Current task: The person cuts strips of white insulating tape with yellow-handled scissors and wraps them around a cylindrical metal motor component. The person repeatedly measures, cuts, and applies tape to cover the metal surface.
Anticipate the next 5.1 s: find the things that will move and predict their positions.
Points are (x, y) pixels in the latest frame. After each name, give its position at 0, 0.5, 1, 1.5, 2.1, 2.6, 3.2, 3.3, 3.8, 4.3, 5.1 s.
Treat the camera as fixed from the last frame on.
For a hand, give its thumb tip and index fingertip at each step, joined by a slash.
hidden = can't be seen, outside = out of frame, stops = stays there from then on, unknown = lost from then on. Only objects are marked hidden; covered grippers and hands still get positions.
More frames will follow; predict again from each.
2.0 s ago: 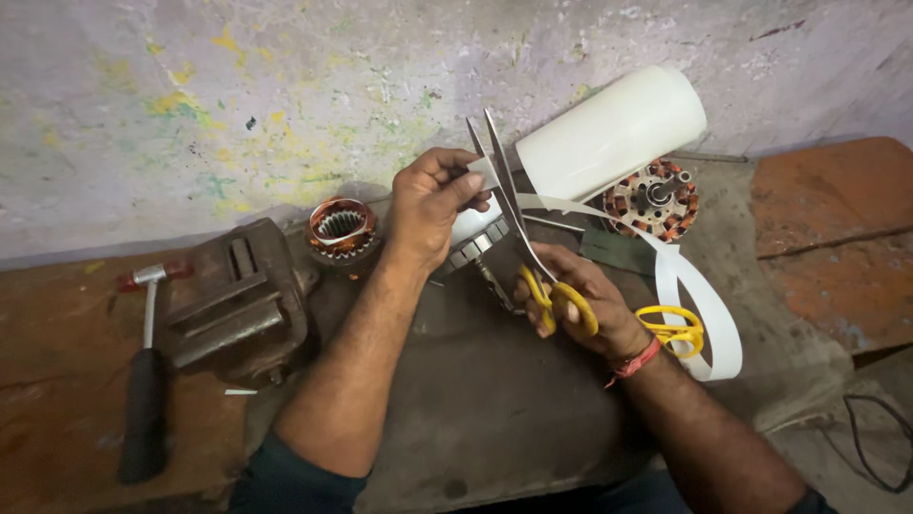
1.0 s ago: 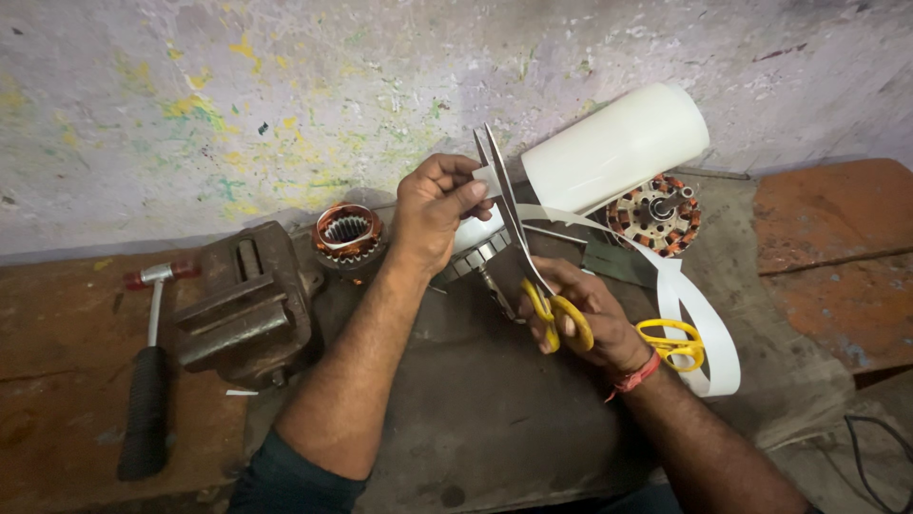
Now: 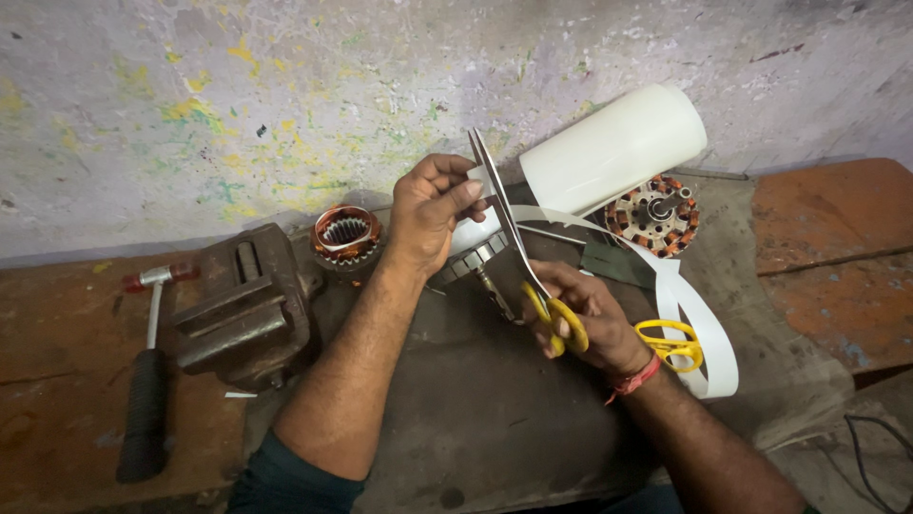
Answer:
large yellow-handled scissors: (524, 260) (558, 266) (588, 302) stops
small white piece of insulating tape: (481, 181) (481, 185) (502, 209) (513, 217) (518, 225) (516, 228) (516, 233) stops
left hand: (474, 185)/(470, 170) (477, 189)/(469, 177) (506, 215)/(490, 207) (505, 216)/(507, 204) (514, 220)/(511, 217) (512, 229)/(509, 223) stops
right hand: (557, 323)/(525, 264) (573, 322)/(557, 276) (600, 351)/(609, 334) (553, 261)/(560, 238) (532, 229)/(533, 224) (530, 232)/(529, 230) (532, 233)/(534, 234) (538, 232)/(536, 232) (537, 232)/(536, 231) (535, 238)/(533, 238) (537, 227)/(531, 229)

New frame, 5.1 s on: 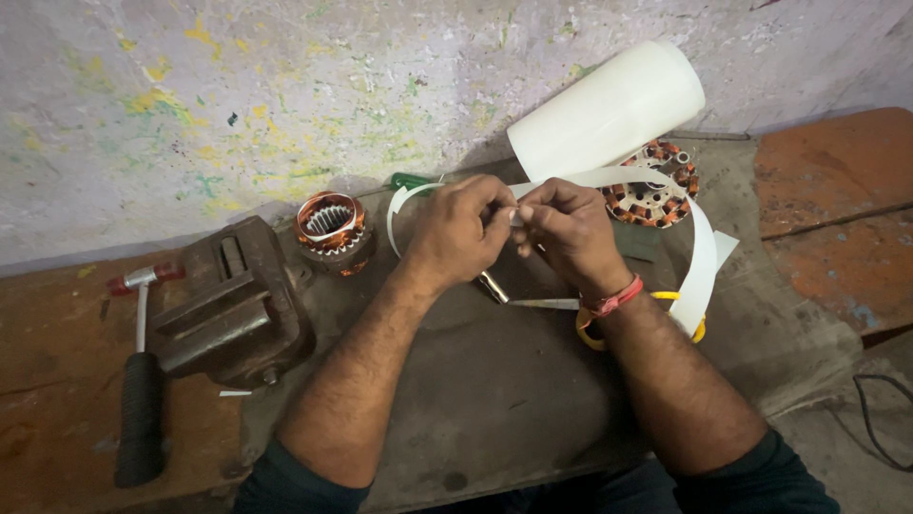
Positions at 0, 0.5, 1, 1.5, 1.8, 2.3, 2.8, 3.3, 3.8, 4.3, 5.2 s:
large yellow-handled scissors: (579, 291) (579, 291) (579, 291) (579, 291) (579, 291) (620, 254) (614, 249) stops
smaller yellow-handled scissors: (611, 308) (611, 308) (611, 308) (611, 308) (611, 308) (627, 310) (640, 288) (631, 316) (628, 315) (634, 312) (634, 312)
small white piece of insulating tape: (515, 216) (515, 216) (509, 217) (513, 209) (516, 200) (524, 323) (525, 320) (534, 316) (535, 308) (526, 315) (527, 319)
left hand: (509, 209)/(507, 209) (505, 207)/(506, 208) (501, 209)/(508, 208) (509, 214)/(513, 196) (505, 200)/(507, 189) (521, 314)/(515, 313) (519, 321)/(503, 313) (531, 310)/(520, 309) (525, 299)/(515, 297) (530, 322)/(520, 311) (534, 327)/(524, 320)
right hand: (531, 206)/(525, 209) (527, 213)/(528, 213) (524, 217)/(528, 217) (529, 207)/(531, 205) (554, 285)/(571, 249) (571, 310)/(568, 290) (587, 285)/(584, 264) (550, 309)/(565, 300) (545, 307)/(545, 288) (542, 311)/(559, 300) (543, 315)/(565, 297)

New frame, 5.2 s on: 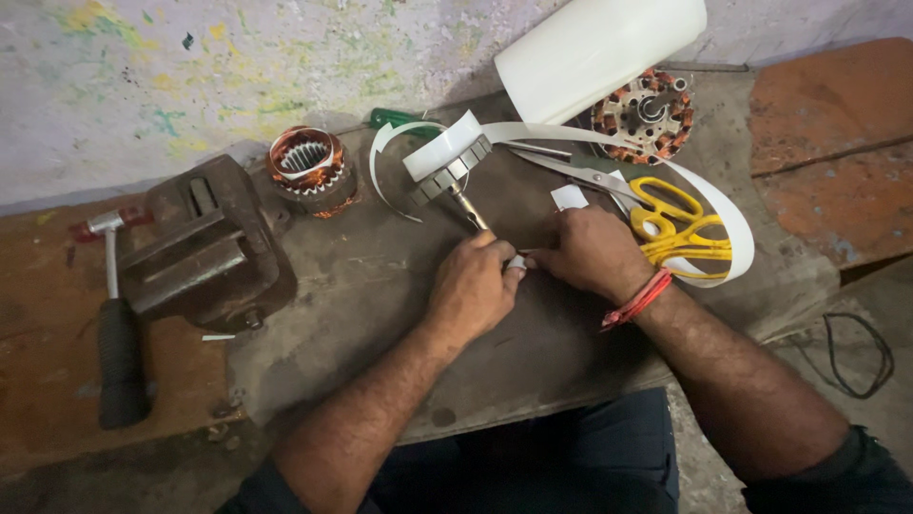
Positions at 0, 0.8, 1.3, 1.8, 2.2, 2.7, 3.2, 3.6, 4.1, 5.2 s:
small white piece of insulating tape: (515, 263) (515, 264) (517, 266) (517, 262) (522, 238) stops
left hand: (522, 271)/(511, 264) (520, 271)/(510, 263) (518, 270)/(513, 265) (521, 270)/(507, 266) (525, 244)/(510, 243) (522, 260)/(512, 253) (525, 265)/(515, 256) (524, 265)/(513, 259) (525, 261)/(516, 255) (516, 259)/(509, 255)
right hand: (532, 259)/(555, 240) (532, 261)/(555, 243) (531, 260)/(549, 238) (533, 256)/(555, 237) (539, 231)/(545, 223) (538, 243)/(554, 231) (537, 234)/(542, 222) (540, 239)/(559, 236) (542, 228)/(560, 222) (548, 239)/(554, 226)

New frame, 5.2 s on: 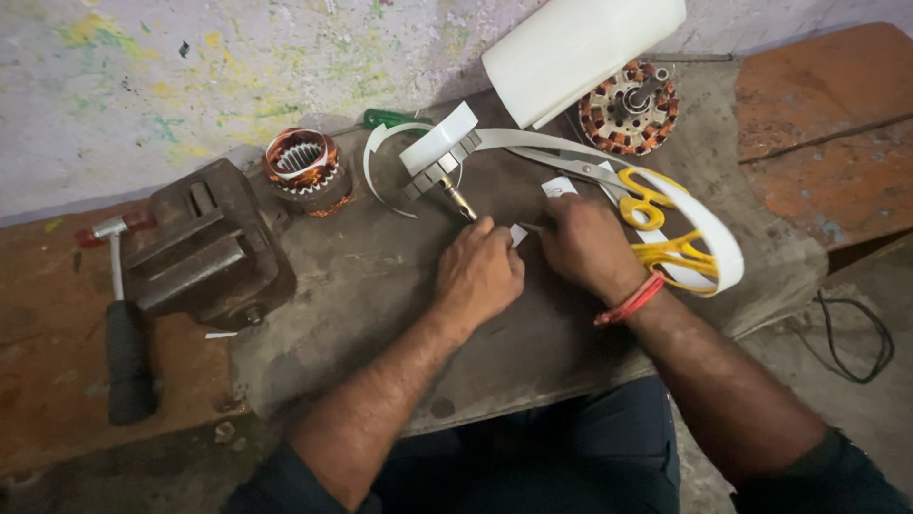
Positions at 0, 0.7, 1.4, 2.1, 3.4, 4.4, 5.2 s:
small white piece of insulating tape: (516, 234) (515, 235) (515, 238) (521, 234) (487, 120) (481, 127) (480, 138)
left hand: (512, 251)/(506, 247) (497, 240)/(508, 196) (504, 257)/(515, 192) (510, 239)/(521, 191) (481, 108)/(482, 94) (469, 126)/(468, 121) (447, 180)/(435, 143)
right hand: (542, 230)/(548, 218) (541, 246)/(522, 232) (550, 249)/(518, 226) (566, 284)/(529, 247) (497, 112)/(503, 108) (485, 154)/(491, 117) (481, 156)/(493, 137)

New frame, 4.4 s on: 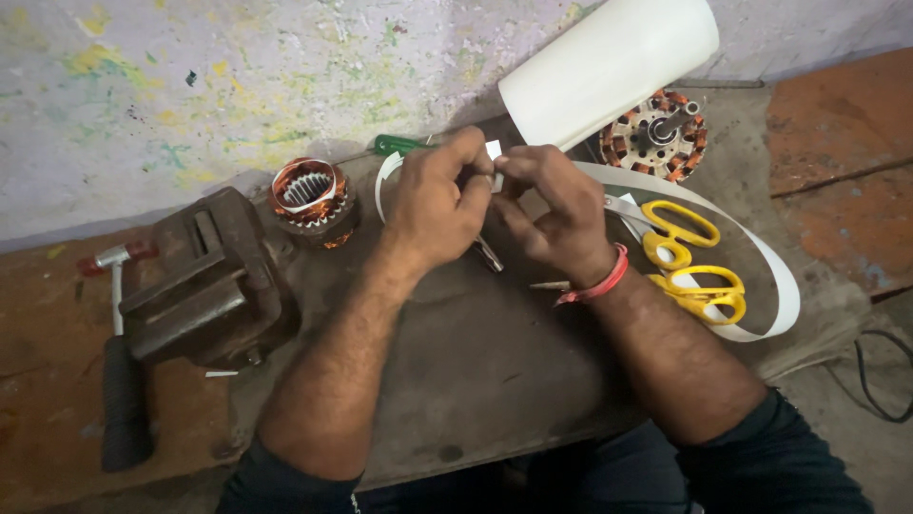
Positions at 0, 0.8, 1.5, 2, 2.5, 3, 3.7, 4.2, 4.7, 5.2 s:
small white piece of insulating tape: (495, 171) (494, 178) (486, 186) (479, 201) hidden hidden (477, 201) (474, 200) (474, 198) hidden
bare metal motor core with shaft: (464, 218) (458, 201) (462, 175) (465, 193) (466, 195) (466, 196) (464, 195) stops
left hand: (483, 170)/(482, 165) (459, 218)/(447, 182) (468, 183)/(445, 169) (473, 217)/(456, 169) (471, 223)/(453, 181) (470, 223)/(453, 183) (473, 217)/(453, 179) (471, 218)/(453, 180) (471, 214)/(449, 186) (464, 220)/(454, 143)
right hand: (499, 196)/(506, 162) (494, 196)/(507, 177) (486, 199)/(496, 187) (478, 211)/(487, 205) (478, 208)/(484, 206) (475, 217)/(488, 204) (473, 213)/(498, 200) (470, 207)/(486, 202) (477, 216)/(490, 207) (483, 210)/(489, 201)

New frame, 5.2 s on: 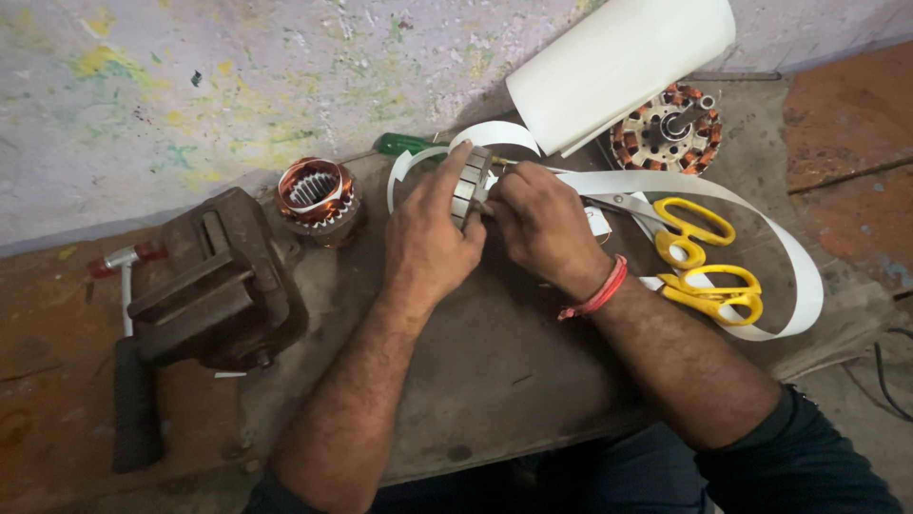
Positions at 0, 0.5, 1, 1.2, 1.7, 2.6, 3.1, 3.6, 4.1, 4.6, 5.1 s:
bare metal motor core with shaft: (471, 188) (477, 189) (497, 217) stops
left hand: (476, 217)/(466, 138) (477, 225)/(477, 142) (492, 240)/(489, 188) (510, 258)/(495, 198) (485, 210)/(484, 208) (495, 203)/(482, 212) (497, 203)/(487, 210) (496, 205)/(486, 210) (483, 200)/(483, 208) (470, 225)/(488, 215) (473, 223)/(486, 211)
right hand: (496, 207)/(502, 198) (494, 208)/(500, 198) (517, 221)/(525, 160) (519, 243)/(511, 183) (521, 224)/(509, 185) (525, 235)/(509, 192) (525, 237)/(503, 205) (526, 234)/(504, 202) (513, 244)/(501, 200) (509, 233)/(504, 199) (512, 231)/(507, 198)

